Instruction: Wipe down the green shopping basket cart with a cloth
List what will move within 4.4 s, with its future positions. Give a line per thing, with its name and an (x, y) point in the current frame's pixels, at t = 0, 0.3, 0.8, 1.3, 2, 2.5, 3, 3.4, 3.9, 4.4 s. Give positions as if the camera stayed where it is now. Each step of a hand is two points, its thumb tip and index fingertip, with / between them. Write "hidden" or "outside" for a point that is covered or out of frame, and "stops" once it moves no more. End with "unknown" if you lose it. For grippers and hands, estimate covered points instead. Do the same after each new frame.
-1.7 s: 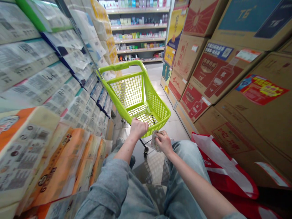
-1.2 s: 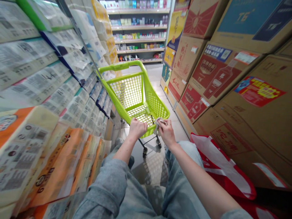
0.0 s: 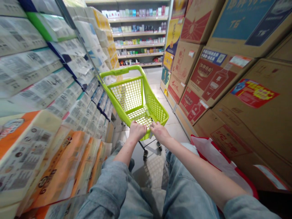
green shopping basket cart: (136, 106) (137, 106) (139, 106) (144, 106) (142, 106) (140, 106) (139, 105) stops
small grey cloth: (152, 129) (153, 130) (161, 127) (174, 128) (176, 124) (172, 129) (167, 134) (166, 140) (164, 140) (166, 136)
left hand: (146, 125)/(142, 130) (147, 125)/(143, 130) (155, 125)/(152, 130) (150, 117)/(146, 121) (157, 125)/(149, 122) (159, 124)/(152, 123) (158, 123)/(152, 122) (159, 123)/(153, 122) (161, 123)/(154, 122) (159, 120)/(154, 122)
right hand: (154, 129)/(152, 130) (154, 129)/(154, 129) (161, 129)/(160, 127) (170, 127)/(168, 125) (173, 124)/(170, 120) unknown

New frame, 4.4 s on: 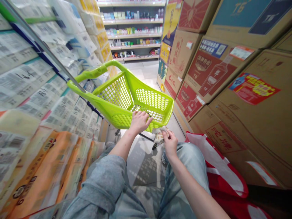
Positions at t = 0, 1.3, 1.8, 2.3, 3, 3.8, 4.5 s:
green shopping basket cart: (129, 102) (127, 106) (128, 104) (128, 103) (128, 105) (130, 106) (132, 107)
small grey cloth: (160, 136) (155, 119) (157, 124) (164, 119) (156, 117) stops
left hand: (153, 118)/(148, 120) (151, 116)/(148, 119) (148, 117)/(148, 117) (139, 114)/(136, 113) (138, 115)/(136, 114) (141, 117)/(141, 115) (137, 115)/(130, 116)
right hand: (166, 132)/(165, 130) (156, 125)/(155, 124) (154, 122)/(158, 123) (162, 114)/(164, 118) (155, 115)/(157, 117) (155, 117)/(152, 115) (154, 117)/(152, 111)

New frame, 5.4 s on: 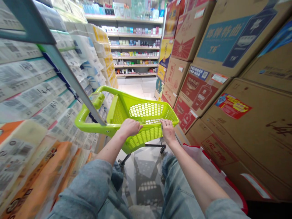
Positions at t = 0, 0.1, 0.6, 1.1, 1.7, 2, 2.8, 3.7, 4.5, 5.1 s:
small grey cloth: (162, 124) (159, 123) (158, 125) (165, 126) (153, 131) (165, 130) (151, 127) (148, 128) (166, 127) (146, 130)
right hand: (163, 125)/(159, 121) (160, 125)/(156, 121) (160, 128)/(156, 122) (166, 126)/(167, 120) (156, 133)/(153, 127) (170, 130)/(167, 126) (154, 127)/(152, 123) (147, 125)/(151, 128) (170, 123)/(171, 128) (147, 127)/(148, 130)

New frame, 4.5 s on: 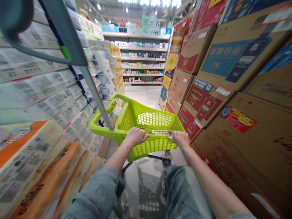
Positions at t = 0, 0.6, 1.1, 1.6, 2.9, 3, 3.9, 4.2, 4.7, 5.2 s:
small grey cloth: (171, 135) (151, 137) (159, 137) (157, 137) (160, 138) (159, 137) (159, 137) (160, 137) (160, 138) (161, 139)
right hand: (175, 132)/(175, 137) (152, 134)/(153, 137) (161, 132)/(165, 138) (159, 135)/(160, 137) (159, 133)/(161, 138) (159, 133)/(161, 139) (160, 132)/(162, 137) (159, 132)/(161, 138) (160, 134)/(163, 139) (162, 134)/(163, 140)

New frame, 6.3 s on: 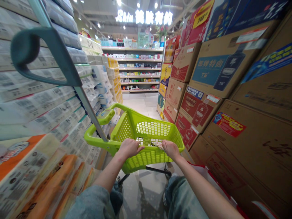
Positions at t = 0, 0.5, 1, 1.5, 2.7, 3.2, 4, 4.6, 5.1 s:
small grey cloth: (162, 147) (160, 144) (143, 143) (138, 142) (145, 140) (143, 141) (152, 141) (145, 141) (151, 141)
left hand: (144, 147)/(136, 148) (129, 144)/(122, 144) (130, 143)/(123, 144) (131, 143)/(125, 144) (133, 141)/(127, 142) stops
right hand: (163, 141)/(163, 146) (162, 139)/(162, 143) (145, 146)/(145, 143) (140, 144)/(141, 142) (147, 139)/(148, 140) (148, 138)/(146, 140) (155, 141)/(154, 139) (148, 142)/(147, 139) (154, 141)/(153, 139)

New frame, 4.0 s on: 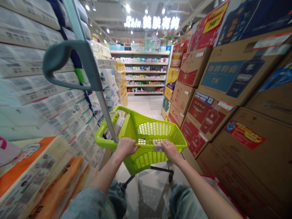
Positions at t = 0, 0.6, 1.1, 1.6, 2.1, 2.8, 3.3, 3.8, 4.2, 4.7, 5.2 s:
green shopping basket cart: (144, 139) (144, 138) (143, 139) (144, 139) (143, 139) (143, 139) (142, 141) (142, 143) (141, 145) (143, 147) (145, 151)
small grey cloth: (158, 147) (151, 147) (158, 147) (161, 147) (161, 146) (159, 147) (134, 146) (152, 148) (135, 148) (146, 150) (149, 153)
left hand: (139, 146)/(132, 146) (139, 146)/(133, 146) (138, 146)/(132, 145) (137, 143)/(132, 143) (121, 139)/(127, 134) (117, 133)/(113, 132) (117, 134)/(113, 131) (119, 136)/(115, 135) (118, 137)/(114, 133) (119, 141)/(113, 134) (124, 147)/(116, 139)
right hand: (162, 147)/(161, 146) (155, 148)/(153, 145) (161, 147)/(159, 145) (164, 147)/(163, 145) (164, 146)/(162, 145) (162, 146)/(161, 143) (138, 147)/(136, 143) (157, 149)/(155, 145) (140, 150)/(138, 143) (150, 152)/(148, 147) (155, 158)/(153, 147)

